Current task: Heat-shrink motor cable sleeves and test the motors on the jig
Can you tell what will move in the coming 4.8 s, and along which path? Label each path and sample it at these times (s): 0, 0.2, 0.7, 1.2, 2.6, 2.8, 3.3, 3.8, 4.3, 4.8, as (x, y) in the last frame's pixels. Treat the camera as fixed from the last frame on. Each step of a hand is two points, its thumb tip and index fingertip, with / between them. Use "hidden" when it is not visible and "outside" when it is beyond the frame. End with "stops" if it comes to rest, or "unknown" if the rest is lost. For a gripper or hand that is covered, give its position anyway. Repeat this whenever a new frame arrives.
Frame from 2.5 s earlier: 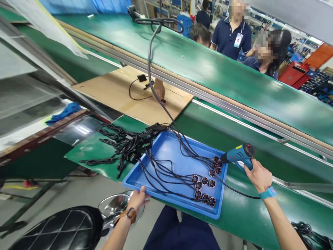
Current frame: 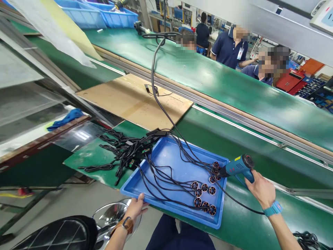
blue heat gun: (238, 167) (237, 166) (236, 166) (239, 165) (240, 162) (240, 161) (239, 161) (238, 157) (236, 161) (236, 160)
left hand: (145, 193)/(145, 195) (145, 193)/(145, 195) (144, 193)/(146, 195) (147, 194)/(146, 194) (200, 165)/(203, 161) (197, 175)/(194, 174) (188, 183)/(182, 191) (185, 184)/(179, 193) stops
right hand: (248, 177)/(250, 171) (246, 177)/(248, 170) (246, 177)/(249, 171) (247, 176)/(251, 171) (248, 173)/(252, 169) (248, 172)/(251, 167) (248, 171)/(251, 167) (245, 167)/(249, 162) (244, 171)/(247, 166) (244, 171)/(247, 165)

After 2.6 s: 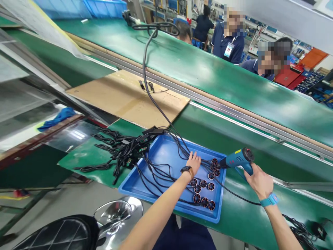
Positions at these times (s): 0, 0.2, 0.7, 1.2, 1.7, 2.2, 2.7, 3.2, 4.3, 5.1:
blue heat gun: (238, 159) (238, 158) (237, 158) (236, 154) (234, 158) (234, 157) (238, 162) (236, 163) (235, 172) (231, 169)
left hand: (198, 162)/(201, 158) (195, 172)/(192, 172) (186, 180)/(180, 189) (183, 182)/(177, 191) (182, 182)/(176, 191) (181, 182)/(176, 191) (182, 182)/(176, 191) (182, 182)/(176, 191) (181, 184)/(175, 193) (180, 183)/(173, 193)
right hand: (246, 169)/(250, 165) (246, 169)/(249, 164) (246, 167)/(249, 163) (243, 163)/(247, 159) (242, 167)/(245, 163) (242, 167)/(245, 162) (246, 173)/(249, 168) (244, 173)/(247, 168) (244, 183)/(246, 178) (239, 180)/(242, 174)

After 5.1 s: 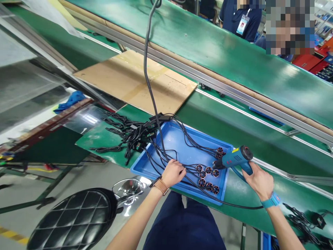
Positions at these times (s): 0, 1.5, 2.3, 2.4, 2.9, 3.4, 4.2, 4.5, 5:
blue heat gun: (237, 158) (220, 155) (251, 171) (249, 173) (248, 174) (245, 173) (242, 175) (234, 171) (233, 170)
left hand: (186, 168)/(180, 176) (180, 170)/(175, 178) (191, 173)/(184, 183) (192, 174)/(186, 182) (203, 176)/(200, 176) (193, 187)/(189, 191) (189, 186)/(185, 191) (188, 185)/(184, 190) (187, 183)/(183, 189)
right hand: (245, 169)/(248, 164) (229, 164)/(232, 158) (258, 187)/(263, 182) (256, 189)/(260, 184) (254, 192)/(258, 186) (252, 189)/(257, 185) (247, 190)/(253, 186) (239, 185)/(244, 182) (237, 183)/(243, 180)

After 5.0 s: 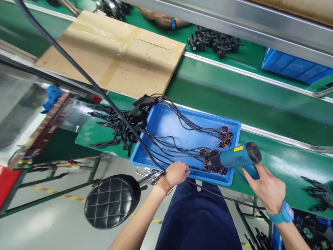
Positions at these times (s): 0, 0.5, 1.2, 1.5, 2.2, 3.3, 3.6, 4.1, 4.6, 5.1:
blue heat gun: (239, 157) (242, 155) (242, 151) (241, 151) (273, 168) (270, 166) stops
small round motor with black cable: (213, 153) (213, 153) (213, 153) (213, 153) (213, 153) (207, 144) (206, 144) (205, 143) stops
left hand: (188, 170)/(185, 176) (188, 169)/(185, 175) (196, 157)/(195, 159) (196, 157)/(194, 160) (206, 149)/(210, 147) (200, 143)/(202, 145) (201, 140)/(202, 144) (201, 140)/(201, 143) stops
right hand: (246, 169)/(254, 164) (248, 166)/(256, 162) (246, 162)/(255, 158) (246, 162)/(255, 158) (266, 174)/(267, 180) (207, 143)/(209, 145) (208, 143)/(207, 144) (207, 143)/(206, 143) (205, 142)/(205, 143) (203, 142)/(202, 142)

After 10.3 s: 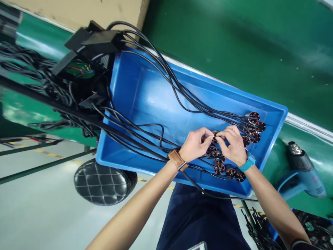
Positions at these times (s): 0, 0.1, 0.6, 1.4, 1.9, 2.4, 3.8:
left hand: (212, 137)/(212, 139) (212, 137)/(212, 140) (213, 137)/(212, 141) (214, 137)/(216, 140) (209, 136)/(215, 136) (213, 136)/(214, 141) (214, 140)/(215, 130)
right hand: (217, 138)/(216, 138) (217, 138)/(216, 138) (216, 138)/(215, 140) (219, 137)/(216, 139) (219, 137)/(217, 139) (219, 136)/(217, 140) (228, 143)/(226, 136)

